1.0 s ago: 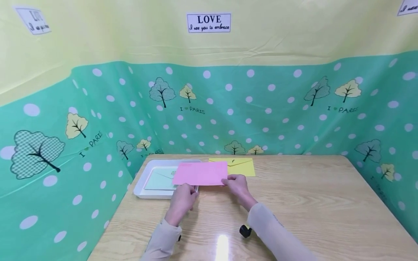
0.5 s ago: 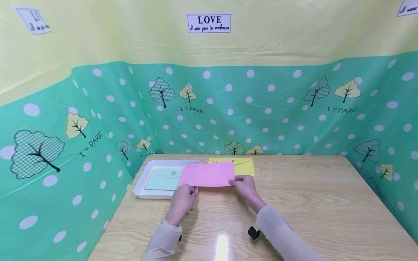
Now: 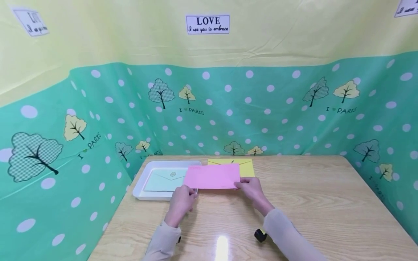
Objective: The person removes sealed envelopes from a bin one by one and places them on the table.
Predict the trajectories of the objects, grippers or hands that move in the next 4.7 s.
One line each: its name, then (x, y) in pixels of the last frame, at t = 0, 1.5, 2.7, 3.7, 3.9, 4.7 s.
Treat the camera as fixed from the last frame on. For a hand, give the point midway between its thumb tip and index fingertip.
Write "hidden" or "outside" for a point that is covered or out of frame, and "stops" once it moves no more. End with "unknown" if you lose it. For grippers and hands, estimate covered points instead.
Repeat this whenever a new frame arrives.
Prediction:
pink envelope: (212, 176) (227, 181) (231, 186) stops
right hand: (235, 184) (250, 191) (256, 195) stops

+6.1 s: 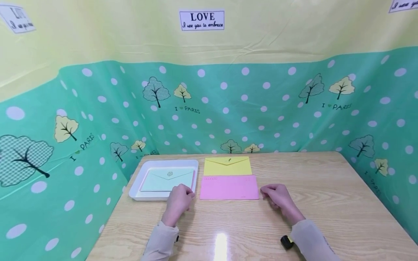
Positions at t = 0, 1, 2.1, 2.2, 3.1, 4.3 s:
right hand: (261, 191) (241, 195) (243, 198) stops

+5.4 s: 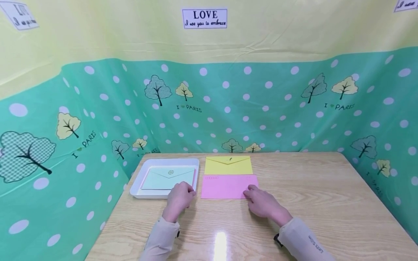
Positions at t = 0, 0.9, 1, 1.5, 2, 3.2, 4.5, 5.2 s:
left hand: (192, 196) (192, 196) (192, 196) (194, 195) (188, 187) (168, 171) (147, 167) (145, 171)
right hand: (245, 199) (245, 195) (244, 195) (243, 192) (241, 190) (217, 169) (193, 168) (185, 173)

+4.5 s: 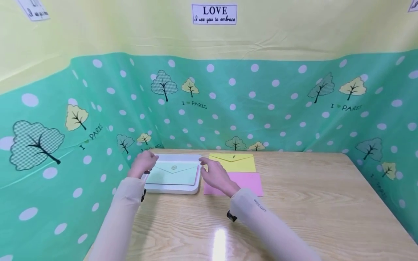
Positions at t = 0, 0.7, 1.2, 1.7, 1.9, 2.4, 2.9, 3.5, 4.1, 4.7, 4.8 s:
left hand: (151, 161) (149, 166) (152, 169) (151, 168) (152, 169) (155, 173) stops
right hand: (197, 164) (188, 169) (185, 173) (185, 175) (185, 176) (185, 178) (189, 174) (187, 173) (187, 176) (192, 175) (193, 174)

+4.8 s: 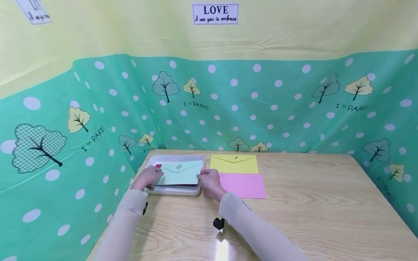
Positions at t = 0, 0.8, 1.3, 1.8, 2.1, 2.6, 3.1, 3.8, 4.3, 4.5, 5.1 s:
mint green envelope: (178, 173) (182, 173) (184, 172) (191, 172) (196, 173) (204, 174) (212, 174) (221, 176) (227, 177) (229, 177) (238, 178)
left hand: (157, 172) (158, 172) (161, 170) (168, 167) (172, 167) (179, 170) (185, 171) (193, 173) (192, 174) (192, 177) (197, 186)
right hand: (195, 176) (200, 175) (204, 176) (212, 176) (217, 177) (227, 178) (236, 178) (247, 179) (252, 179) (255, 180) (264, 181)

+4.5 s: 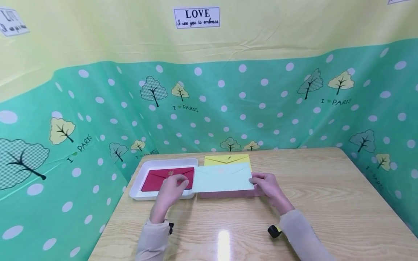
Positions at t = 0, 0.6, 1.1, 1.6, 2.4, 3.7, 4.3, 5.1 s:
mint green envelope: (223, 178) (232, 178) (239, 178) (247, 178) (261, 177) (284, 176) (288, 178) (289, 180)
left hand: (185, 181) (191, 189) (192, 191) stops
right hand: (249, 179) (257, 179) (265, 180) (274, 180) (289, 179) (313, 178) (319, 180) (319, 182)

